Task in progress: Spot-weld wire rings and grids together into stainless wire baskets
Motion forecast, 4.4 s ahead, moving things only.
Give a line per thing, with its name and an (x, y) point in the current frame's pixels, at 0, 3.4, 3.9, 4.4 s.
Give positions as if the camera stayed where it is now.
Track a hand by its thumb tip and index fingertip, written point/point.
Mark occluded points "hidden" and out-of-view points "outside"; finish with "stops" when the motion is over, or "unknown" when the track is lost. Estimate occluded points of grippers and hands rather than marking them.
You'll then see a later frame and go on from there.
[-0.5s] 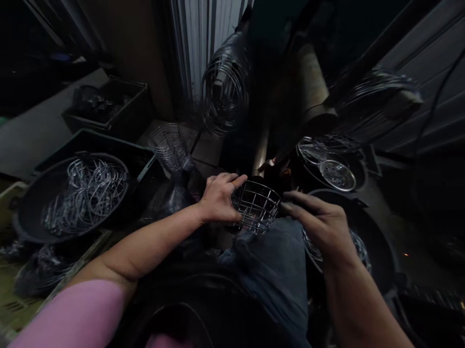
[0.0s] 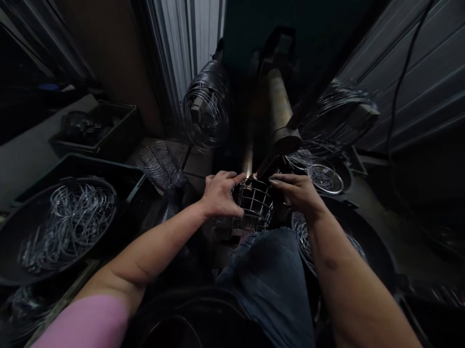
left hand: (243, 213)/(247, 176) (180, 269)/(185, 237) (193, 174)/(187, 151) (208, 119)/(218, 92)
right hand: (270, 183)/(267, 180) (280, 261)/(278, 252) unknown

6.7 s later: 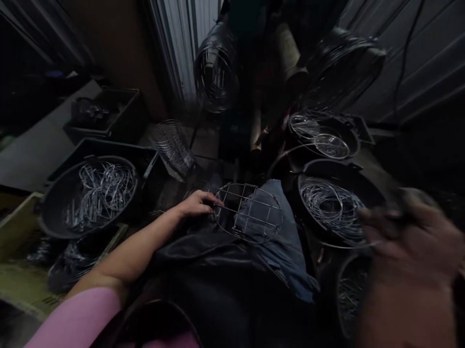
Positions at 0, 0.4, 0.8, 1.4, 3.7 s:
left hand: (216, 210)/(222, 202) (207, 198)/(212, 193) (214, 194)/(218, 178) (211, 199)/(221, 180) (220, 189)/(221, 173)
right hand: (368, 194)/(368, 194) (272, 196)/(273, 190) (273, 212)/(278, 202) (272, 214)/(270, 204) unknown

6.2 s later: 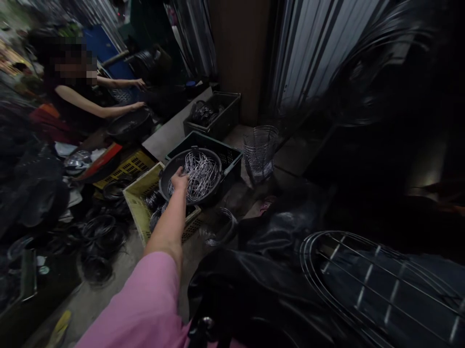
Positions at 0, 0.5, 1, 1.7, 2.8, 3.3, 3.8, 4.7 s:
round wire grid basket frame: (389, 288) (389, 288) (396, 291) (394, 294) (419, 280) (376, 281) (375, 281) (402, 274)
large wire ring: hidden (332, 223) (424, 290) (406, 295) hidden hidden hidden hidden
left hand: (187, 171)/(182, 168) (305, 187)/(306, 158) (344, 233)/(354, 204) (344, 279)/(363, 230) (438, 292)/(430, 226) (386, 282)/(391, 242) (381, 283)/(395, 238) (405, 284)/(422, 239)

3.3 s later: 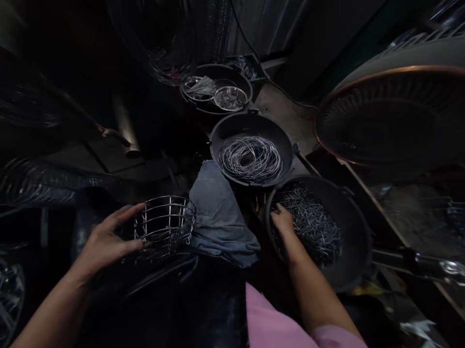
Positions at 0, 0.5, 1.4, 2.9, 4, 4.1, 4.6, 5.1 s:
round wire grid basket frame: (164, 226) (161, 229) (152, 219) (132, 172) (116, 154) (113, 150) (117, 158) (136, 186)
short wire pieces: hidden hidden (246, 188) (117, 187) hidden hidden (110, 197) hidden
left hand: (145, 236)/(140, 205) (142, 241)/(134, 204) (133, 238)/(127, 201) (110, 199)/(98, 164) (110, 162)/(94, 133) (110, 159)/(92, 129) (95, 186)/(73, 155) (117, 212)/(90, 172)

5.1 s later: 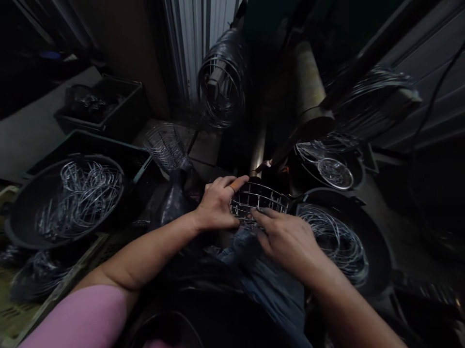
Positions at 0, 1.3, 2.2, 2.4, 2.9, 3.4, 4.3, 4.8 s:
round wire grid basket frame: (258, 205) (270, 174) (254, 181) (251, 199) (257, 196) (260, 185) (264, 180) (260, 176)
left hand: (245, 219)/(248, 178) (254, 184)/(255, 147) (241, 195)/(236, 159) (242, 215)/(244, 173) (251, 208)/(252, 171) (249, 200)/(252, 162) (252, 190)/(256, 152) (255, 182)/(256, 147)
right hand: (258, 223)/(247, 212) (270, 178)/(260, 174) (249, 226)/(243, 215) (246, 219)/(241, 221) (262, 218)/(251, 202) (264, 201)/(257, 192) (272, 191)/(260, 184) (270, 179)/(260, 175)

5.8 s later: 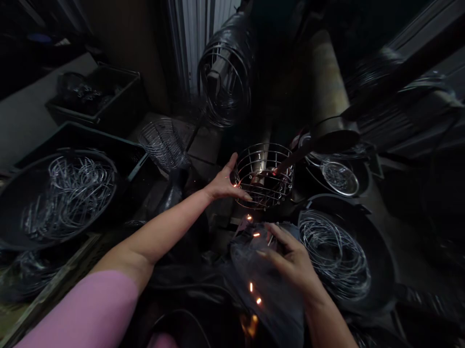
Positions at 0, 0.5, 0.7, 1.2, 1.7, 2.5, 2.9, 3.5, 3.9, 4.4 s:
round wire grid basket frame: (264, 176) (244, 211) (246, 218) (266, 204) (269, 190) (265, 177) (260, 171) (255, 219) (259, 218) (259, 226)
left hand: (251, 195)/(241, 152) (230, 225)/(235, 179) (237, 232)/(241, 187) (247, 217)/(254, 175) (253, 200)/(258, 158) (255, 183)/(259, 145) (245, 187)/(241, 140) (241, 232)/(247, 186) (240, 228)/(245, 184) (239, 238)/(242, 190)
right hand: (262, 243)/(261, 226) (246, 248)/(236, 243) (247, 235)/(238, 227) (267, 223)/(256, 214) (272, 201)/(263, 195) (288, 188)/(284, 172) (267, 229)/(262, 207) (248, 248)/(246, 252) (293, 314)/(292, 315) unknown

